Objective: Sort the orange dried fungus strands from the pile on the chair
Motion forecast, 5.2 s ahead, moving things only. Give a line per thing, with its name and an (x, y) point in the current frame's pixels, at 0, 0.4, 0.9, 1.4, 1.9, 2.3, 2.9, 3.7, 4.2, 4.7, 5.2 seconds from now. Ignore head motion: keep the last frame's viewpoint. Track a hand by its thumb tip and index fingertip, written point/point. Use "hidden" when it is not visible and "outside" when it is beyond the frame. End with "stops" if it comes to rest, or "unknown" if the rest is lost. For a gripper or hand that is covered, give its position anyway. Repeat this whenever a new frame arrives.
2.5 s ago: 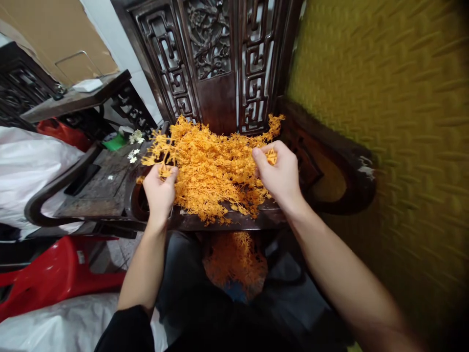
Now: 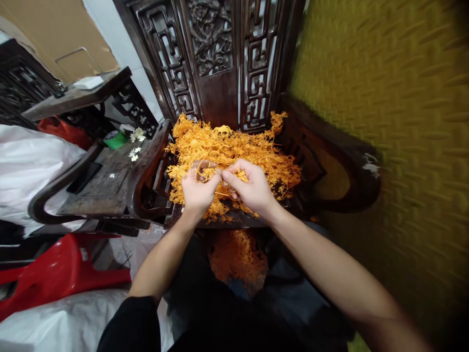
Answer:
orange branching fungus strand: (208, 175) (192, 160) (212, 175) (212, 176) (213, 174) (214, 178) (216, 185) (220, 206) (217, 219) (219, 224) (212, 222)
handful of orange fungus bits: (240, 177) (249, 186) (238, 179) (239, 181) (233, 185) hidden hidden hidden hidden (292, 150) (234, 206)
left hand: (220, 169)/(213, 167) (212, 162)/(205, 158) (232, 180)/(226, 162) unknown
right hand: (221, 172)/(228, 178) (226, 182)/(236, 187) (219, 178)/(216, 169) (223, 181)/(222, 184) (218, 188)/(227, 194) (256, 159)/(267, 162) (243, 170)/(233, 168) (229, 188)/(226, 187) (261, 152)/(259, 158) (267, 145)/(264, 154) (222, 208)/(214, 204)

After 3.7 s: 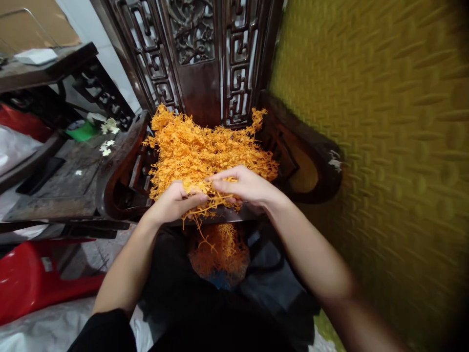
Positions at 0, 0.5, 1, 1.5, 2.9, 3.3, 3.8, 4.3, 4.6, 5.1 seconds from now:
orange branching fungus strand: (201, 203) (198, 216) (200, 222) (193, 219) hidden hidden hidden hidden hidden hidden
handful of orange fungus bits: hidden hidden (269, 146) (215, 203) hidden (148, 203) hidden hidden hidden hidden
left hand: (208, 198)/(197, 211) (211, 213)/(196, 225) (212, 225)/(198, 232) (208, 217)/(206, 217) (241, 197)/(225, 161) (157, 194)/(158, 202) unknown
right hand: (210, 184)/(207, 184) (241, 147)/(240, 153) (247, 140)/(245, 149) (203, 205)/(195, 201) (206, 168)/(186, 173) (201, 185)/(168, 214) unknown

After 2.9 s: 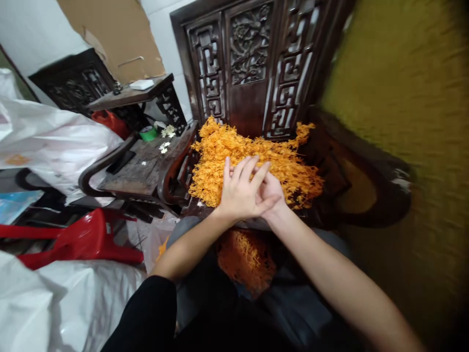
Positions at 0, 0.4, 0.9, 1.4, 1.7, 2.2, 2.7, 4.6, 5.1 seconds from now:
orange branching fungus strand: hidden hidden hidden hidden hidden hidden (264, 163) (350, 1) (229, 167)
left hand: (281, 196)/(269, 163) (208, 180)/(206, 189) unknown
right hand: (253, 165)/(232, 169) (250, 176)/(216, 197) unknown

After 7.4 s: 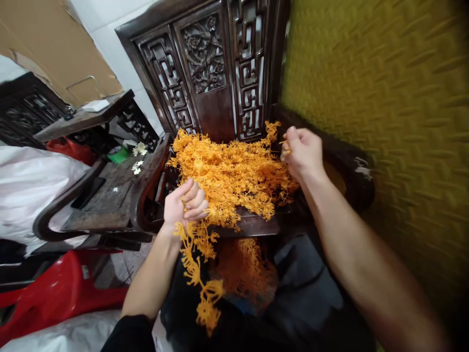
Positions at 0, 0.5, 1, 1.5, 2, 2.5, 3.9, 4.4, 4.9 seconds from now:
orange branching fungus strand: (195, 239) (203, 220) (205, 226) (217, 226) (217, 242) (196, 233) (205, 222) (215, 207) (177, 213)
handful of orange fungus bits: hidden hidden hidden hidden hidden (262, 165) (279, 154) (232, 187) (276, 144)
left hand: (196, 179)/(186, 200) (201, 171)/(194, 193) (217, 176)/(208, 197) (222, 176)/(216, 197) (232, 185)/(216, 208) (212, 178)/(200, 199) (210, 176)/(210, 194) (195, 166)/(215, 158) (159, 163)/(173, 171)

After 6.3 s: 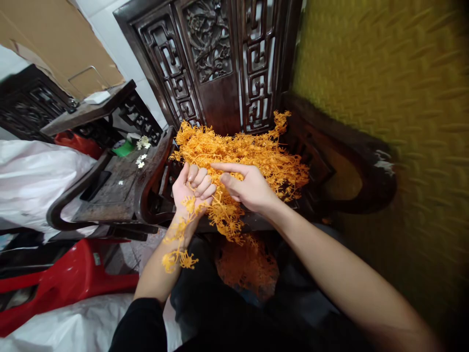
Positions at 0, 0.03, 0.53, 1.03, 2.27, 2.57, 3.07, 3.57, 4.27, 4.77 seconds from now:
orange branching fungus strand: (192, 210) (192, 211) (186, 212) (184, 214) (175, 199) (205, 204) (215, 206) (189, 185) (221, 208) (273, 178)
left hand: (189, 163)/(189, 182) (190, 163)/(190, 183) (185, 164)/(185, 184) (184, 166)/(184, 188) (152, 161)/(164, 177) (173, 157)/(187, 179) (184, 158)/(196, 182) (181, 153)/(185, 172) (197, 157)/(196, 175) (172, 159)/(183, 169)
right hand: (215, 176)/(211, 173) (212, 178)/(210, 176) (233, 166)/(228, 165) (266, 134)/(273, 146) unknown

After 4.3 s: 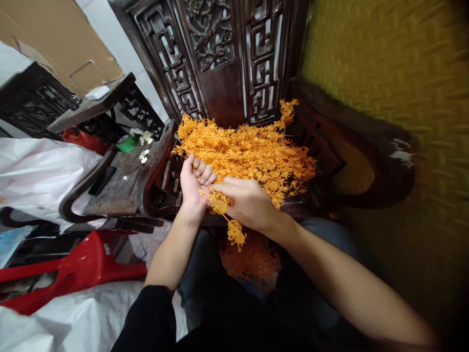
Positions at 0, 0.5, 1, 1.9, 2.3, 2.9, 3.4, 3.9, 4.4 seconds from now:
orange branching fungus strand: (220, 202) (273, 172) (248, 209) (227, 188) (228, 200) (223, 197) (234, 201) stops
handful of orange fungus bits: hidden hidden (248, 181) (247, 174) (246, 171) hidden hidden hidden hidden
left hand: (195, 151)/(195, 170) (170, 153)/(182, 163) (237, 183)/(233, 182) (232, 173)/(228, 183) (230, 168)/(224, 171) (226, 164)/(216, 172) (239, 167)/(235, 173) (239, 173)/(236, 183) (242, 185)/(238, 193)
right hand: (212, 200)/(206, 194) (251, 153)/(261, 167) (225, 193)/(235, 194) (226, 161)/(227, 168) (227, 161)/(229, 166) (267, 130)/(268, 140) (253, 151)/(244, 144) (269, 129)/(268, 143) (238, 166)/(237, 167)

